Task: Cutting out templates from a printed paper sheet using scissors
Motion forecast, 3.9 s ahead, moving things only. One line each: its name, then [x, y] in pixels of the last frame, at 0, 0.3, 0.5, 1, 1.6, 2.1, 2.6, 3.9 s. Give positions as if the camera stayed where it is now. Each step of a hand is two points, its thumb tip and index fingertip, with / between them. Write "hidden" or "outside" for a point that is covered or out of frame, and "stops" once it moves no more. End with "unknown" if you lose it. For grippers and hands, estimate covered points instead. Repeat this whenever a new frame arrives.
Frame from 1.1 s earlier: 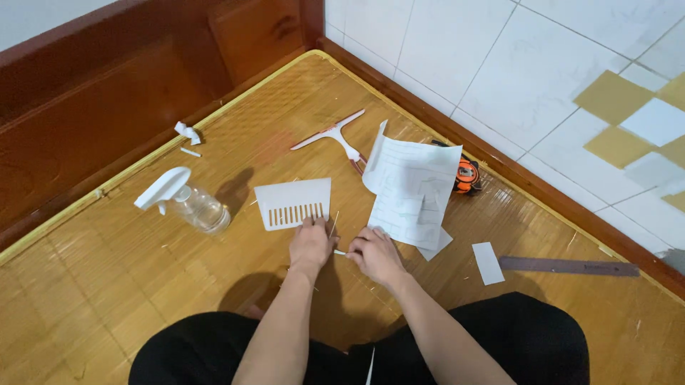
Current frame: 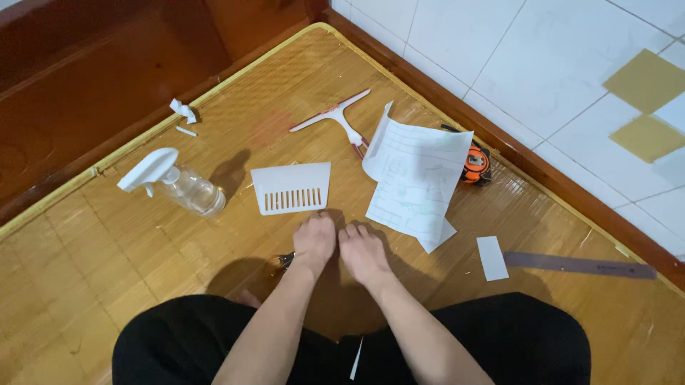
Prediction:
small white paper strip: [345, 226] [348, 220] [347, 222] [346, 240] [361, 249] [350, 226] [360, 218] [358, 253]
left hand: [325, 225]/[323, 225] [326, 225]/[324, 225] [348, 228]/[347, 229] [350, 239]/[345, 233] [362, 244]/[363, 232] [346, 234]/[347, 223] [361, 232]/[360, 220] [365, 249]/[364, 232]
right hand: [347, 247]/[345, 241] [355, 226]/[353, 227] [353, 225]/[349, 225] [350, 239]/[342, 236] [352, 242]/[352, 222] [351, 237]/[352, 217] [355, 225]/[355, 220] [360, 234]/[363, 228]

